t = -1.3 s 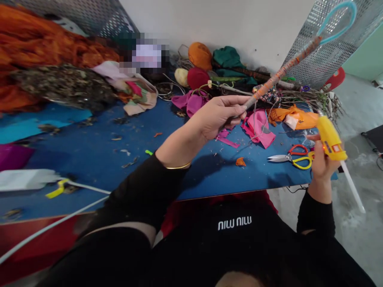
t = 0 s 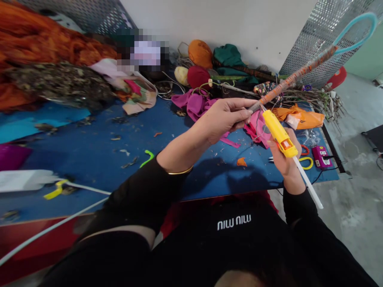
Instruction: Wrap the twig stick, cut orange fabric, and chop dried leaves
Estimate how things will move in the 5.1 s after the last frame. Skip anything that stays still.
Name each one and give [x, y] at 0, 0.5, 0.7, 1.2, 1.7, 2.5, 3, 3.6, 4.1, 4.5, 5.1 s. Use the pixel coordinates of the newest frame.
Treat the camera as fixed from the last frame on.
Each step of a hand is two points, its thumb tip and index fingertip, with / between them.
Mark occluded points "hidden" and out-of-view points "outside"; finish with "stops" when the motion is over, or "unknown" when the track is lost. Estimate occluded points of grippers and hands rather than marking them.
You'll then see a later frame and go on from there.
yellow hot glue gun: [279, 134] [279, 135] [278, 135] [280, 136] [278, 135] [279, 135] [279, 135] [317, 141] [320, 147] stops
right hand: [268, 140]/[271, 133] [267, 140]/[270, 135] [268, 139]/[270, 135] [269, 141]/[271, 137] [268, 140]/[270, 136] [268, 140]/[270, 136] [268, 139]/[271, 137] [305, 144]/[314, 141] [314, 150]/[323, 147] [296, 135]/[297, 128] [270, 121]/[264, 127]

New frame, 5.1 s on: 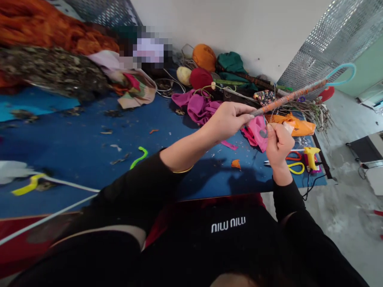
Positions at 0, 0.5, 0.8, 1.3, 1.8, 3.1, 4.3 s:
yarn-wrapped stick with blue loop: [254, 114] [251, 121] [249, 124] [252, 122] [251, 119] [253, 124] [252, 126]
left hand: [254, 119]/[260, 118] [249, 124]/[254, 128] [248, 125]/[252, 127] [250, 119]/[253, 121] [252, 123]/[259, 120] [254, 119]/[258, 125] [255, 117]/[253, 128]
right hand: [269, 127]/[263, 132] [264, 114]/[262, 121] [257, 111]/[259, 118] [260, 113]/[261, 116] [261, 121]/[262, 120] [264, 118]/[261, 117] [261, 120]/[258, 122]

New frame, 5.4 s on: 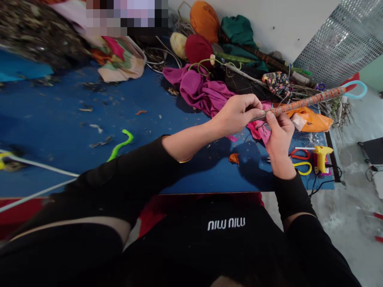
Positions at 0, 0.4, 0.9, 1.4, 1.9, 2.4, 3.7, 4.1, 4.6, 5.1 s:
left hand: [262, 113]/[258, 116] [260, 105]/[254, 111] [262, 114]/[257, 115] [262, 117]/[256, 117] [265, 98]/[252, 105] [248, 99]/[255, 80] [256, 115]/[263, 114] [254, 116]/[261, 116] stops

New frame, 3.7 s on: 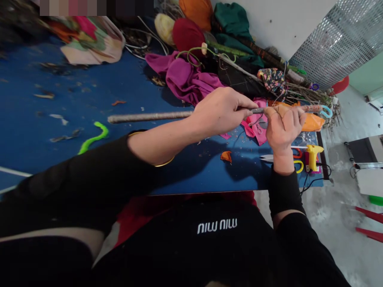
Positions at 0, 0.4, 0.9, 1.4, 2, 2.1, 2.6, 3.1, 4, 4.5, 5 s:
yarn-wrapped stick with blue loop: [247, 112] [247, 115] [247, 112] [247, 115] [246, 113] [245, 113] [244, 116] [237, 89] [244, 112] [236, 100] [245, 110]
left hand: [250, 112]/[257, 112] [249, 113]/[256, 113] [247, 111]/[255, 111] [248, 113]/[255, 112] [246, 113]/[253, 103] [246, 113]/[252, 101] [247, 116]/[254, 101] [240, 95]/[245, 92] [245, 112]/[248, 108] [240, 103]/[244, 102] [245, 109]/[249, 107]
right hand: [265, 111]/[263, 110] [267, 111]/[263, 110] [264, 112]/[263, 108] [264, 110]/[262, 114] [260, 112]/[260, 111] [258, 113]/[258, 112] [257, 115]/[257, 114] [260, 119]/[260, 118] [260, 113]/[260, 113] [255, 119]/[256, 120] [262, 112]/[264, 110]

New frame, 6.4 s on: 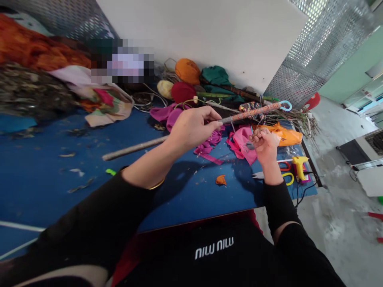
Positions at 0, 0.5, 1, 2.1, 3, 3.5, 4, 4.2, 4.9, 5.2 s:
yarn-wrapped stick with blue loop: [220, 122] [221, 119] [224, 123] [235, 133] [223, 127] [219, 113] [218, 113] [221, 113] [215, 113] [217, 114]
scissors with red and yellow handles: [278, 174] [278, 174] [278, 174] [278, 174] [278, 174] [272, 172] [277, 181] [289, 182] [229, 159] [230, 154]
left hand: [220, 124]/[220, 124] [219, 122]/[219, 121] [222, 125]/[226, 124] [233, 136]/[240, 134] [223, 127]/[228, 128] [219, 120]/[223, 121] [218, 117]/[224, 115] [219, 117]/[225, 115] [219, 114]/[216, 107] [222, 117]/[218, 109]
right hand: [260, 130]/[263, 136] [262, 129]/[265, 133] [271, 125]/[272, 128] [244, 140]/[241, 147] [235, 145]/[234, 134] [287, 177]/[278, 167] [287, 186]/[279, 170] [281, 187]/[280, 171] [241, 149]/[212, 160] [238, 142]/[210, 155]

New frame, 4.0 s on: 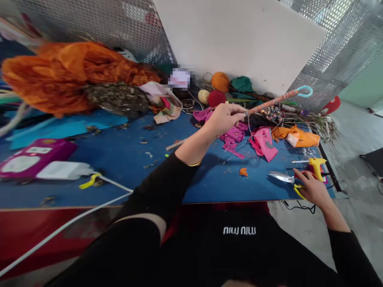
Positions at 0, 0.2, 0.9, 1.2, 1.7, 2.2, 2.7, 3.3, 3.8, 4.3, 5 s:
yarn-wrapped stick with blue loop: [245, 115] [248, 115] [243, 115] [244, 116] [247, 120] [242, 116] [250, 119] [246, 95] [238, 106] [226, 115] [227, 114]
scissors with red and yellow handles: [293, 180] [306, 180] [257, 149] [257, 145] [256, 146] [284, 153] [279, 155] stops
left hand: [244, 118]/[249, 117] [246, 118]/[250, 117] [246, 116]/[244, 110] [248, 118]/[244, 112] [245, 121]/[246, 115] [247, 114]/[247, 115] [250, 121]/[249, 122] [240, 99]/[237, 99] [254, 116]/[251, 120] [224, 84]/[227, 106] [153, 62]/[169, 60]
right hand: [303, 187]/[295, 170] [297, 185]/[296, 170] [265, 143]/[240, 152] [262, 138]/[239, 148] [259, 136]/[240, 150] [274, 151]/[277, 151] [276, 157]/[281, 152] [265, 130]/[267, 132] [254, 138]/[254, 144] [251, 142]/[252, 142] [257, 138]/[255, 141]

